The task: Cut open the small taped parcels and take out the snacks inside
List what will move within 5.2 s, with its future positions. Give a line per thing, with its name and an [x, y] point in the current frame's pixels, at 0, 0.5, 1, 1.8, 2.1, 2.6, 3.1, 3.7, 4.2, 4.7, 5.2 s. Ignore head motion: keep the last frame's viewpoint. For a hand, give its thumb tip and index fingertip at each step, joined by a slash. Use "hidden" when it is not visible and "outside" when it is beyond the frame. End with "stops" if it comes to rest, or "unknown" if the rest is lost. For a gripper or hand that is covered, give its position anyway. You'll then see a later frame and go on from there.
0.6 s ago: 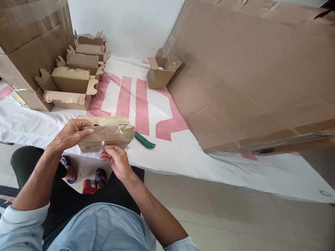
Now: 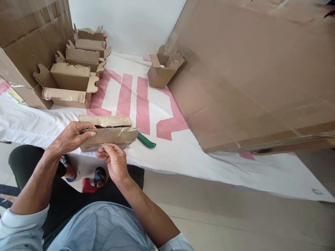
small taped cardboard parcel with green snack pack: [107, 134] [108, 134] [109, 134] [110, 135] [111, 136] [112, 137] [113, 140] [118, 138] [119, 136] [115, 136] [116, 136]
strip of clear tape: hidden hidden hidden [124, 150] [128, 154] [232, 172] [132, 159] [123, 151] hidden hidden hidden
left hand: [96, 134]/[96, 137] [97, 136]/[97, 138] [99, 139]/[98, 142] [99, 140]/[102, 145] [100, 141]/[103, 146] [100, 138]/[100, 144] [106, 137]/[102, 134] [115, 140]/[115, 126] [110, 136]/[114, 131] [108, 137]/[115, 136] [107, 138]/[115, 137]
right hand: [102, 143]/[103, 148] [105, 147]/[105, 153] [112, 149]/[111, 156] [125, 148]/[126, 160] [127, 152]/[130, 162] [207, 158]/[194, 169] [130, 152]/[131, 159] [123, 144]/[123, 150] [125, 140]/[127, 144] [127, 138]/[124, 144] [123, 141]/[124, 141]

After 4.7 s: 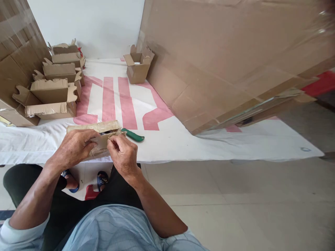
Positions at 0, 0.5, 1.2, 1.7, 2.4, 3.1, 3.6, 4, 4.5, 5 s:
small taped cardboard parcel with green snack pack: [98, 140] [98, 140] [97, 141] [96, 146] [95, 142] [96, 144] [96, 148] stops
strip of clear tape: hidden hidden [128, 143] hidden hidden hidden [90, 105] [84, 128] [81, 130] [86, 120]
left hand: [92, 142]/[99, 140] [91, 144]/[99, 142] [90, 162]/[97, 163] [80, 133]/[81, 132] [79, 125]/[79, 126] [81, 129]/[83, 129] [81, 134]/[83, 136] [83, 132]/[83, 133] [84, 131]/[82, 132] [80, 134]/[80, 135]
right hand: [109, 140]/[108, 146] [105, 144]/[107, 144] [129, 143]/[129, 146] [116, 146]/[117, 150] [96, 119]/[96, 123] [89, 120]/[97, 123] [83, 105]/[92, 108] [81, 127]/[85, 130] [78, 130]/[83, 131] [76, 122]/[88, 123]

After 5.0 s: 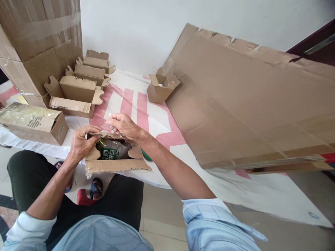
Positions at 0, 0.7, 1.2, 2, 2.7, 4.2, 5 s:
right hand: [101, 122]/[111, 126] [99, 134]/[102, 136] [98, 133]/[103, 137] [95, 134]/[103, 133] [98, 128]/[106, 130] [126, 131]/[130, 134] [103, 136]/[101, 138]

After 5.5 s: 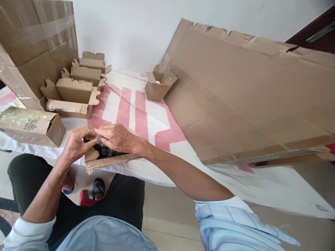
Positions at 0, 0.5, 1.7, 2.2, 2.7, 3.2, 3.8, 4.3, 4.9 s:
strip of clear tape: hidden [118, 117] [128, 124] [132, 141] [135, 147] [98, 131] [89, 130] [88, 131] [84, 126]
left hand: [99, 138]/[96, 141] [92, 139]/[94, 143] [101, 142]/[103, 140] [93, 132]/[99, 132] [87, 137]/[89, 137] [91, 141]/[86, 132] [89, 124]/[91, 125] [89, 128]/[88, 130] [83, 121]/[81, 124]
right hand: [100, 137]/[102, 142] [113, 112]/[118, 116] [124, 119]/[127, 125] [127, 133]/[129, 137] [129, 143]/[129, 139] [88, 126]/[99, 128] [80, 132]/[94, 128] [79, 135]/[95, 128] [82, 124]/[89, 127]

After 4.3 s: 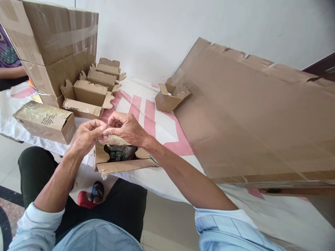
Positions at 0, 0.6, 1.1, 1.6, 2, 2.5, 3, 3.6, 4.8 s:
strip of clear tape: [105, 130] [103, 126] [98, 125] [101, 125] [105, 130] [110, 131] [105, 136] [104, 135] [104, 132]
left hand: [108, 128]/[104, 130] [104, 120]/[98, 123] [96, 116]/[93, 123] [100, 119]/[95, 122] [97, 118]/[91, 116] [115, 130]/[110, 130] [105, 128]/[100, 134] [92, 123]/[89, 120] [105, 133]/[97, 140]
right hand: [97, 133]/[111, 128] [104, 123]/[106, 127] [104, 124]/[105, 128] [99, 128]/[108, 133] [104, 132]/[111, 132] [105, 132]/[111, 130] [107, 137]/[109, 133] [109, 138]/[111, 133] [101, 135]/[108, 140]

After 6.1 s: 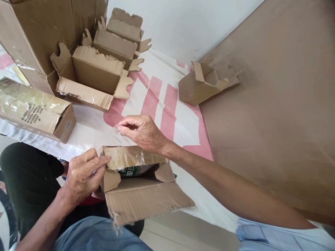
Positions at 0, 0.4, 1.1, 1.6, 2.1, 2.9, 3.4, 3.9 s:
small taped cardboard parcel with green snack pack: [139, 180] [137, 180] [139, 180] [138, 181] [138, 180] [136, 176] [133, 172] [133, 171]
strip of clear tape: [116, 130] [108, 141] hidden hidden hidden hidden hidden hidden
left hand: [102, 160]/[115, 161] [101, 157]/[112, 158] [100, 156]/[109, 157] [100, 154]/[109, 149] [102, 152]/[111, 155] [99, 150]/[111, 145] [100, 150]/[102, 153] [100, 147]/[106, 151]
right hand: [117, 128]/[119, 135] [111, 139]/[108, 146] [111, 144]/[108, 153] [110, 145]/[108, 154] [108, 147]/[109, 154] [112, 149]/[102, 146] [114, 148]/[103, 143] [111, 149]/[101, 145]

